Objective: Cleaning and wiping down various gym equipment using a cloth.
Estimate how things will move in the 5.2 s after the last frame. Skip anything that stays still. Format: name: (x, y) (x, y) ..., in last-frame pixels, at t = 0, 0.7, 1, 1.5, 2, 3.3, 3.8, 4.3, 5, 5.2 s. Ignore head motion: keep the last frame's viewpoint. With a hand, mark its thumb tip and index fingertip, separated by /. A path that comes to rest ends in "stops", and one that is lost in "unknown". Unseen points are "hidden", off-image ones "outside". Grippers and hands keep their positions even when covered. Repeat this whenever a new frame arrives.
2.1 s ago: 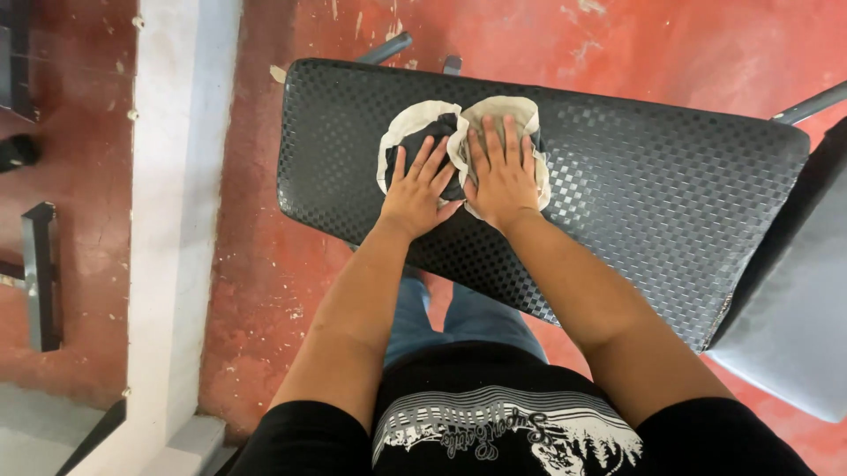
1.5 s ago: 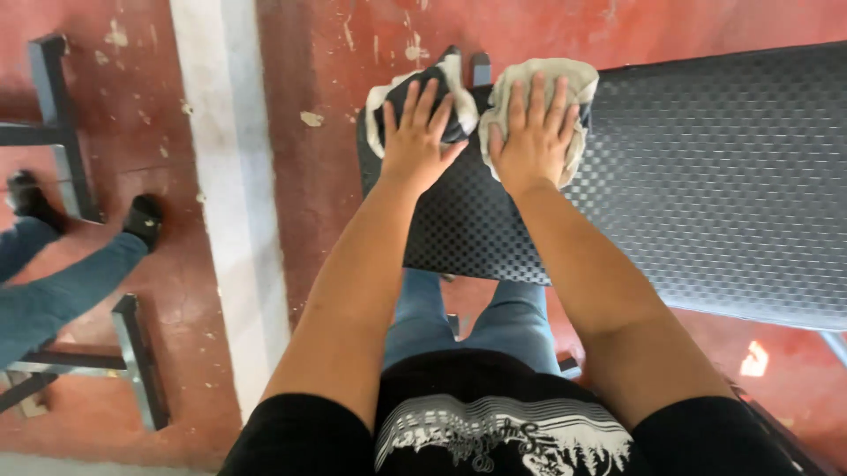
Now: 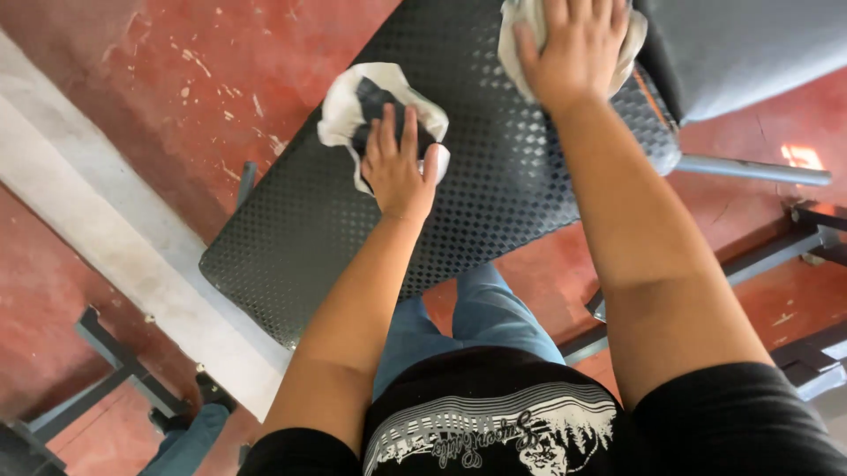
white round cloth with dark center patch: (381, 124) (503, 110) (407, 197) (255, 278) (256, 264) outside outside (407, 24) (366, 102) (452, 15)
beige round cloth: hidden (632, 130) (532, 186) (310, 273) (308, 264) (526, 79) (565, 14) (504, 76) (432, 150) (518, 83)
left hand: (434, 150)/(404, 110) (537, 150)/(546, 82) (439, 228)/(438, 179) (290, 298)/(280, 264) (288, 289)/(283, 254) (469, 57)/(518, 1) outside (437, 47)/(448, 3) (383, 140)/(414, 108) (464, 66)/(510, 13)

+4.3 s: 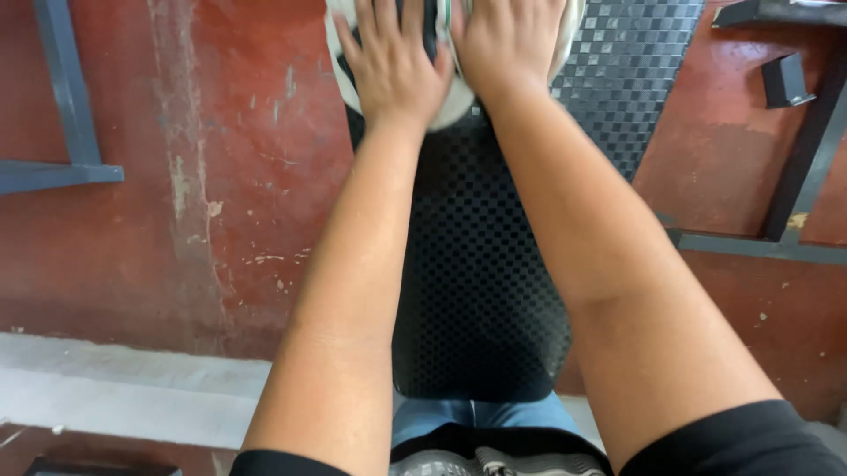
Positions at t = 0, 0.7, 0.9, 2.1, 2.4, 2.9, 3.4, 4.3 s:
white round cloth with dark center patch: (398, 50) (430, 150) outside outside outside (421, 33) (402, 174) (385, 93)
beige round cloth: outside (533, 119) outside outside outside (636, 119) (502, 176) (485, 101)
left hand: (439, 37)/outside (474, 165)/(475, 106) (480, 19)/outside outside outside (466, 48)/outside (445, 190)/(429, 158) (421, 110)/(400, 61)

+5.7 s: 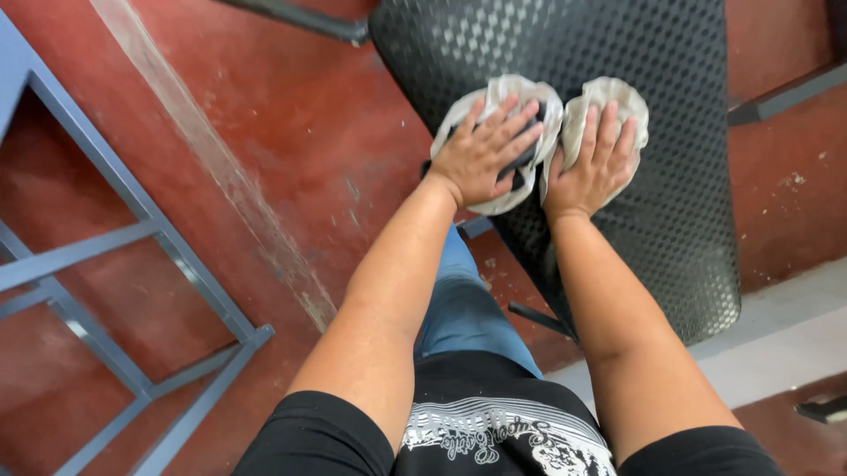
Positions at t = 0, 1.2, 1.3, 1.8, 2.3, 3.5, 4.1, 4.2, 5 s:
white round cloth with dark center patch: (498, 143) outside outside outside outside outside outside outside outside
beige round cloth: (598, 139) outside outside outside outside outside outside outside (295, 13)
left hand: (510, 168)/(543, 122) outside outside outside outside outside outside outside outside
right hand: (557, 142)/(592, 106) outside outside outside outside outside outside outside (277, 44)/(246, 4)

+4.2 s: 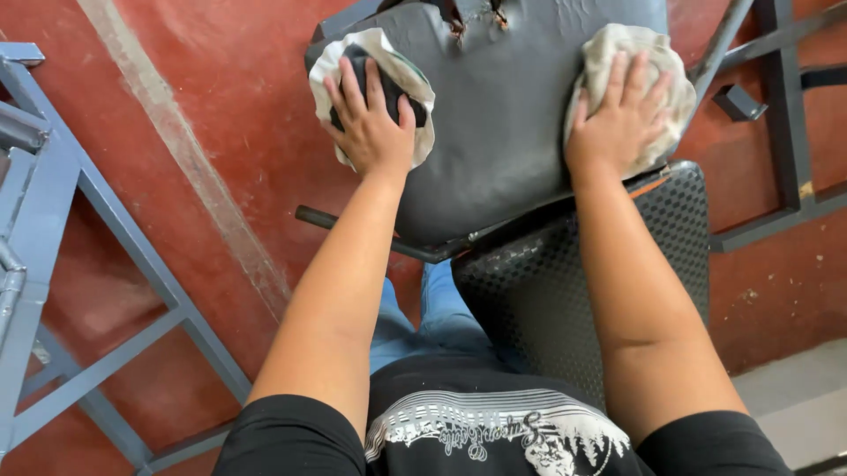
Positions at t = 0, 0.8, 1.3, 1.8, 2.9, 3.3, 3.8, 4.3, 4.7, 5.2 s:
white round cloth with dark center patch: (372, 98) (332, 221) (368, 264) (400, 147) outside outside outside outside outside outside
beige round cloth: (631, 99) (390, 265) (421, 284) (499, 174) (397, 19) outside outside outside outside outside
left hand: (406, 103)/(372, 64) (346, 232)/(349, 202) (388, 262)/(403, 245) (418, 167)/(436, 132) outside outside outside outside outside outside
right hand: (579, 100)/(616, 58) (369, 281)/(352, 260) (410, 295)/(418, 272) (436, 187)/(468, 143) (357, 1)/outside outside outside outside outside outside

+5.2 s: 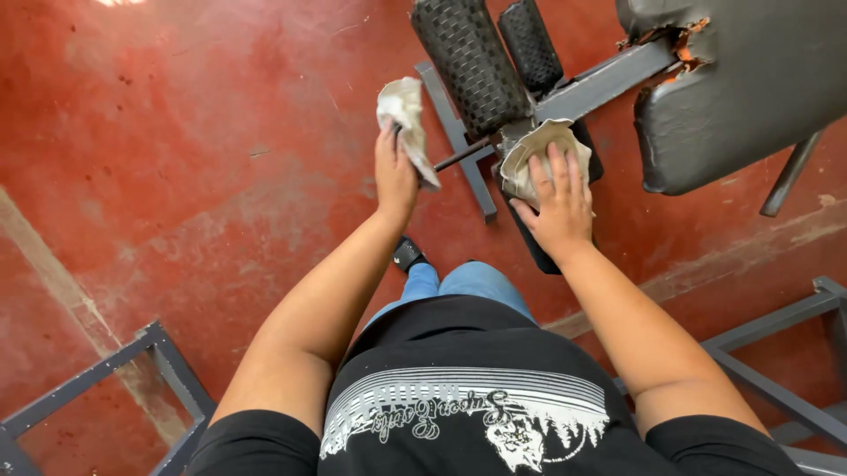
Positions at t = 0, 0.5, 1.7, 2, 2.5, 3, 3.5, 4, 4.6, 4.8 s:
white round cloth with dark center patch: (405, 127) (508, 99) (482, 7) (507, 64) (529, 73) (526, 49) (520, 65) (528, 79) (452, 127) (484, 87)
beige round cloth: (545, 164) (556, 154) (557, 149) (578, 106) (614, 61) (565, 81) (563, 176) (582, 245) (460, 204) (544, 210)
left hand: (408, 141)/(407, 123) (508, 118)/(529, 104) (469, 35)/(500, 35) (489, 123)/(532, 92) (543, 95)/(553, 71) (538, 87)/(560, 69) (533, 91)/(552, 73) (531, 96)/(550, 82) (459, 121)/(477, 102) (457, 99)/(486, 74)
right hand: (515, 200)/(531, 157) (509, 186)/(533, 139) (551, 140)/(567, 145) (554, 86)/(586, 75) (589, 60)/(619, 38) (537, 106)/(550, 82) (524, 151)/(545, 151) (555, 222)/(585, 232) (482, 208)/(490, 218) (514, 203)/(558, 216)

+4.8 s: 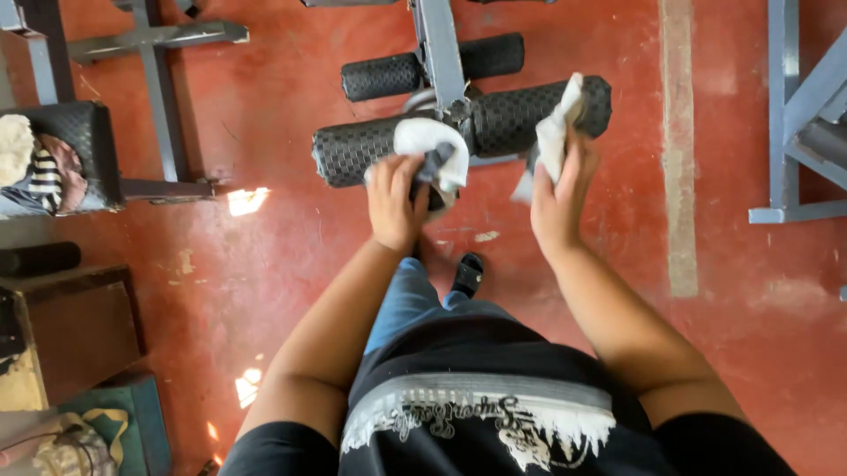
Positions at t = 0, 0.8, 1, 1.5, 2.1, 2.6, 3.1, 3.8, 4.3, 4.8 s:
white round cloth with dark center patch: (429, 159) (389, 118) (401, 114) (393, 108) (366, 143) (397, 123) (391, 136) (376, 187) (328, 177) (336, 140)
beige round cloth: (555, 136) (422, 20) (420, 6) (437, 65) (565, 51) (521, 73) (500, 111) (399, 137) (382, 138) (417, 132)
left hand: (429, 183)/(420, 156) (414, 147)/(412, 104) (430, 131)/(427, 89) (424, 119)/(422, 79) (383, 129)/(376, 124) (417, 117)/(410, 102) (404, 122)/(389, 116) (325, 161)/(328, 166) (328, 181)/(319, 165) (355, 150)/(335, 119)
right hand: (535, 160)/(566, 126) (419, 61)/(417, 24) (419, 43)/(416, 7) (462, 99)/(447, 77) (559, 76)/(583, 85) (529, 87)/(537, 85) (489, 114)/(486, 91) (384, 138)/(389, 123) (375, 173)/(355, 136) (412, 181)/(396, 116)

